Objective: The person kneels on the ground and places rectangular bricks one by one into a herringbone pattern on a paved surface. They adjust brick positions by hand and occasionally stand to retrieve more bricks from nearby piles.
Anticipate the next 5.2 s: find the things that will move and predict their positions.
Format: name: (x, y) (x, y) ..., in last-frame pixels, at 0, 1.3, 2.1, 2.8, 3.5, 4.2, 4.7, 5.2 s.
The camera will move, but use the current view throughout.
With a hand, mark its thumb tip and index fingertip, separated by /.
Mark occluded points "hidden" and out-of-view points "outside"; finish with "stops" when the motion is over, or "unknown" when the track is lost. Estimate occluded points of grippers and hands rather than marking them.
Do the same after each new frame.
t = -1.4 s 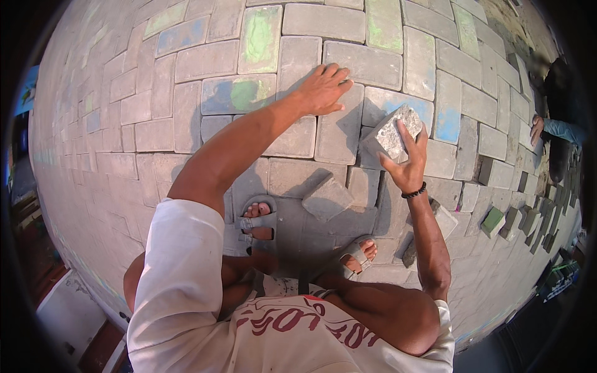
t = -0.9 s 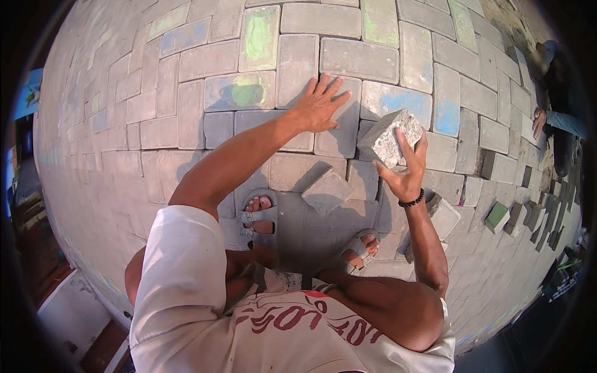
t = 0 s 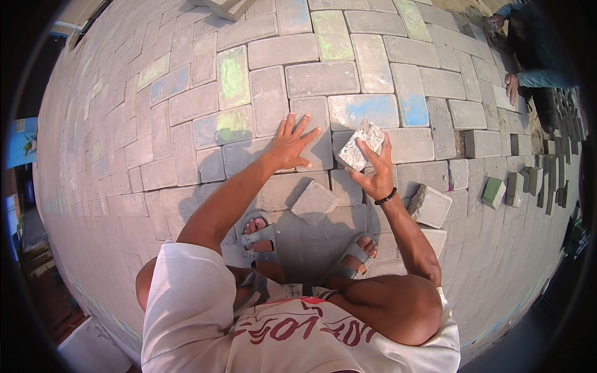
half brick with green paint patch: (361, 146) (379, 213) stops
gray broken half brick: (314, 202) (314, 202) (326, 185) (471, 149) (469, 148) (461, 151) stops
right hand: (352, 171)/(358, 140) (448, 211)/(464, 196) (463, 216)/(474, 212) (451, 228)/(462, 223) stops

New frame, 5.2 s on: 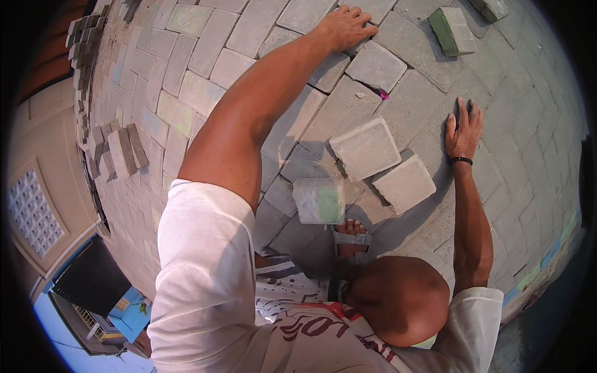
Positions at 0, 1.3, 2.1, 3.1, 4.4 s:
gray broken half brick: (354, 37) (356, 31) (345, 35) (351, 32) (340, 28)
left hand: (358, 32)/(370, 29) (355, 30)/(334, 37) (342, 29)/(331, 36) (349, 35)/(340, 41) (363, 39)/(325, 31)

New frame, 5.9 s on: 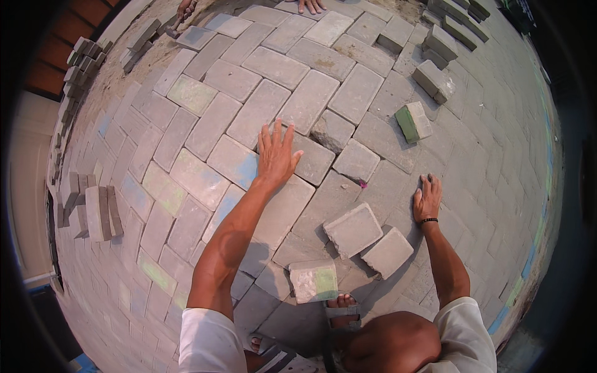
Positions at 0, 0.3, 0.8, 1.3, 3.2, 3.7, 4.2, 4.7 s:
left hand: (299, 152)/(290, 126) (259, 186)/(244, 167) (265, 186)/(250, 168) (264, 187)/(249, 168) (265, 182)/(251, 164) (261, 188)/(248, 169) (309, 162)/(291, 150) (339, 147)/(328, 123)
right hand: (419, 192)/(424, 177) (372, 154)/(372, 135) (326, 133)/(325, 107) (325, 137)/(321, 103) outside/(455, 364) (477, 206)/(479, 182) (358, 138)/(354, 125) (355, 138)/(349, 132)

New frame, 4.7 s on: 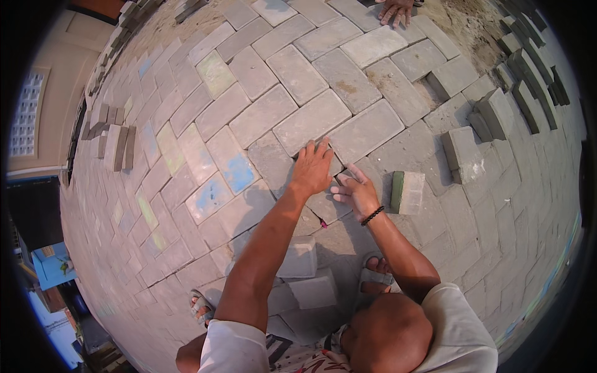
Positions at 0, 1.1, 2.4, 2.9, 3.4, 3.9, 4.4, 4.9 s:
left hand: (330, 177)/(329, 150) (331, 174)/(322, 141) (330, 158)/(322, 138) (330, 157)/(321, 142) (329, 160)/(323, 139) (330, 153)/(326, 141) (331, 148)/(324, 137) (309, 149)/(308, 140)
right hand: (344, 179)/(348, 166) (342, 176)/(343, 173) (337, 171)/(338, 170) (343, 166)/(344, 168) (333, 171)/(336, 174) (333, 172)/(334, 175) (324, 182)/(338, 170) (306, 176)/(315, 140)

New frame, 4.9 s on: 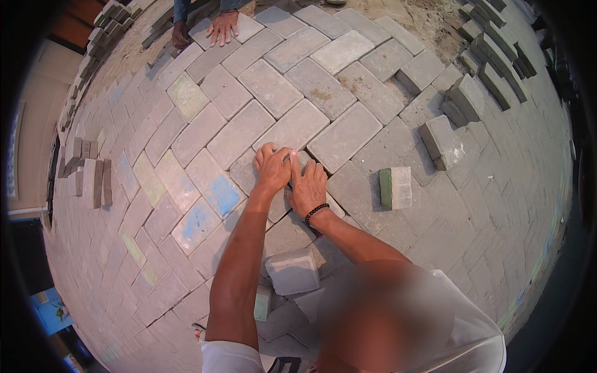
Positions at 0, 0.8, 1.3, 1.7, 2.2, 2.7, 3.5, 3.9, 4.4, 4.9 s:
gray broken half brick: (302, 166) (308, 162) (309, 168) (309, 165) (310, 164) (306, 165) (364, 233) stops
gray brick piece with pale top: (466, 97) (466, 97) (466, 97) (466, 97) (466, 97) (466, 97) (466, 97) (462, 92) (473, 126) (474, 170)
left hand: (292, 161)/(289, 153) (279, 248)/(266, 235) (285, 245)/(269, 236) (285, 243)/(269, 235) (286, 243)/(273, 235) (283, 247)/(269, 239) (272, 252)/(264, 243) (268, 254)/(262, 245) stops
right hand: (292, 190)/(298, 152) (295, 164)/(291, 149) (302, 173)/(300, 151) (301, 174)/(300, 147) (308, 175)/(304, 149) (304, 174)/(301, 148) (424, 160)/(431, 124) (461, 104)/(473, 72) (470, 134)/(484, 106) (474, 131)/(489, 114)

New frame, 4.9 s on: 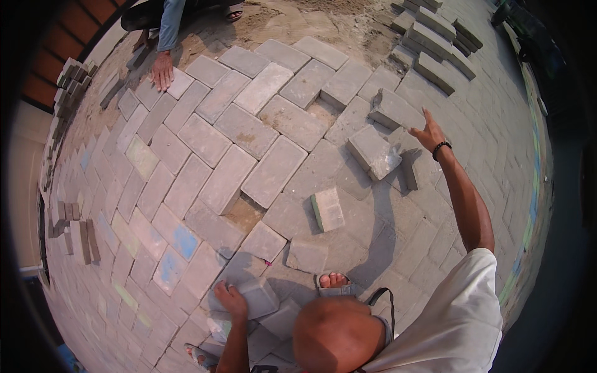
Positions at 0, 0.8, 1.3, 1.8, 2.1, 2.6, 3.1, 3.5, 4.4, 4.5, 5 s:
gray brick piece with jagged end: (394, 110) (326, 114) (244, 213) (244, 210) (241, 212) (243, 213) (243, 213) (243, 212) (246, 203) (255, 200) (260, 210)
left hand: (230, 287)/(225, 280) (239, 284)/(230, 278) (243, 278)/(234, 272) (243, 278)/(234, 272) (243, 276)/(231, 271) (244, 247)/(237, 229) (244, 248)/(240, 232) (249, 246)/(249, 234) (254, 246)/(253, 233) (257, 246)/(255, 233) (263, 238)/(257, 232)
right hand: (409, 130)/(424, 106) (326, 116)/(333, 85) (248, 221)/(236, 191) (249, 217)/(236, 191) (245, 212)/(239, 184) (298, 177)/(299, 155) (262, 210)/(252, 185) (247, 224)/(231, 199) (249, 209)/(241, 172) (258, 207)/(251, 170) (262, 218)/(257, 182)

